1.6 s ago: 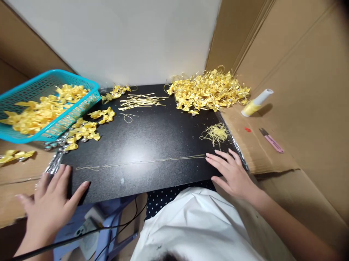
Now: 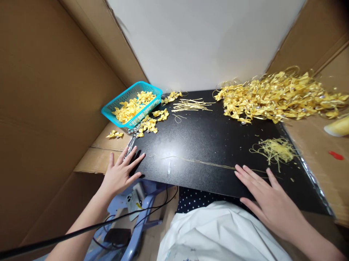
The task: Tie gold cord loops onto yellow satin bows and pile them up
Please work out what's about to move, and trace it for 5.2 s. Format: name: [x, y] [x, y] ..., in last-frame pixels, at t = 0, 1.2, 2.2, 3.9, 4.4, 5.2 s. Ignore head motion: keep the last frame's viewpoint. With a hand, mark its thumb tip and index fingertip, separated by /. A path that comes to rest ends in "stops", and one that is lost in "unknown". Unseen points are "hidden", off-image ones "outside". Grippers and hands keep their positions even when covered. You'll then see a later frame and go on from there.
long gold cord: [196, 161] [197, 165] [191, 164] [197, 163] [190, 161] [190, 154]
left hand: [141, 171]/[144, 155] [157, 176]/[153, 159] [147, 168]/[142, 154] unknown
right hand: [240, 198]/[235, 173] [241, 199]/[235, 174] [242, 199]/[236, 174] [258, 177]/[256, 165] [249, 164]/[251, 168] [246, 157]/[246, 160]

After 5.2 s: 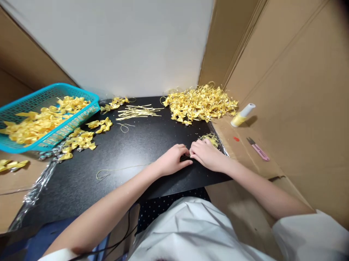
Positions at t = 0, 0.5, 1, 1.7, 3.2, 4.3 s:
left hand: [192, 162]/[190, 159] [188, 150]/[182, 160] [186, 147]/[179, 157] [178, 136]/[172, 148] [181, 143]/[182, 150] [183, 145]/[185, 144]
right hand: [190, 155]/[191, 157] [189, 152]/[188, 147] [187, 149]/[188, 150] [185, 149]/[190, 155] [182, 147]/[186, 149] [184, 145]/[187, 148]

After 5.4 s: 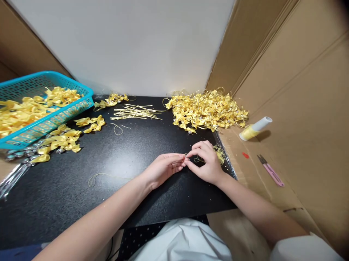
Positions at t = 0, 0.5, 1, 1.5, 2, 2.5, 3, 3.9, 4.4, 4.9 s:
long gold cord: [128, 178] [130, 178] [133, 177] stops
left hand: [187, 158]/[187, 159] [187, 156]/[188, 156] [186, 161]/[186, 158] [179, 156]/[181, 153] [178, 157]/[180, 155] [179, 157]/[181, 155] [174, 157]/[176, 153] [177, 156]/[177, 154] [179, 159]/[179, 160] [204, 159]/[200, 169]
right hand: [186, 160]/[188, 160] [187, 157]/[187, 160] [191, 154]/[191, 158] [197, 155]/[200, 160] [199, 156]/[197, 155] [201, 149]/[199, 152] [192, 155]/[194, 157] [185, 159]/[186, 161] [199, 154]/[200, 158] [209, 156]/[211, 159]

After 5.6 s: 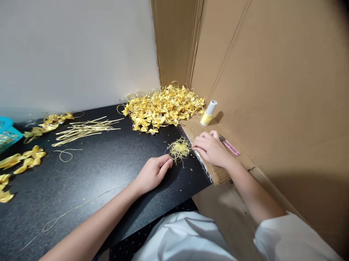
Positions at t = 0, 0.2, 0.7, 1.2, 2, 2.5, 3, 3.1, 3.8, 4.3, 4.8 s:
long gold cord: [106, 191] [106, 192] [107, 192] [106, 192] [104, 192] [105, 192] [96, 197] [86, 202] hidden [88, 189] [84, 193]
pink thread snips: [229, 145] [229, 145] [229, 145] [229, 144] [183, 170] [182, 172] [217, 146] [222, 145] stops
left hand: [173, 160]/[170, 170] [173, 161]/[171, 171] [173, 161]/[170, 171] [172, 159]/[174, 167] [173, 159]/[173, 168] [174, 159]/[174, 168] [171, 156]/[172, 165] [165, 150]/[167, 159] unknown
right hand: [193, 147]/[194, 151] [196, 145]/[195, 145] [179, 157]/[179, 160] [225, 145]/[227, 145] [185, 165]/[179, 173] [182, 164]/[179, 171] [214, 150]/[210, 147] [220, 148]/[218, 145] [75, 165]/[26, 188] [144, 119]/[141, 130] [126, 114]/[125, 133]

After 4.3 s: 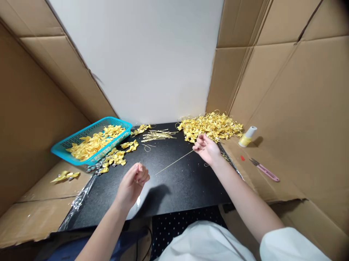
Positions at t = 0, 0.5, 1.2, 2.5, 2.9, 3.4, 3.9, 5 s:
long gold cord: [173, 162] [168, 165] [192, 129] [194, 150] [195, 155] [192, 154] [195, 157] [185, 162]
left hand: [140, 166]/[140, 174] [131, 169]/[130, 173] [195, 124]/[193, 134] [162, 176]/[161, 185] [163, 180]/[164, 187] [159, 180]/[160, 182] [162, 185]/[162, 189] [168, 195]/[169, 195]
right hand: [202, 131]/[202, 137] [199, 126]/[196, 136] [189, 116]/[179, 124] [230, 109]/[235, 114] [224, 116]/[229, 120] [228, 111]/[235, 122] [230, 119]/[235, 125] [203, 121]/[200, 123]

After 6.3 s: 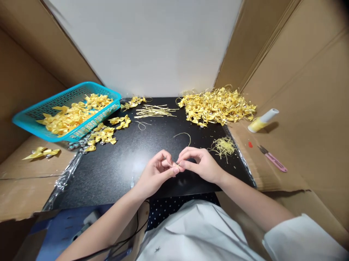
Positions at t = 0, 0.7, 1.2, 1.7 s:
long gold cord: [189, 141] [198, 138] stops
pink thread snips: [273, 159] [273, 156] [255, 157] [253, 152]
left hand: [180, 169]/[169, 166] [225, 159]/[213, 155] [244, 152]/[233, 150] [241, 151]/[231, 149]
right hand: [179, 165]/[178, 167] [267, 154]/[267, 155] [251, 157]/[243, 164] [250, 151]/[243, 160]

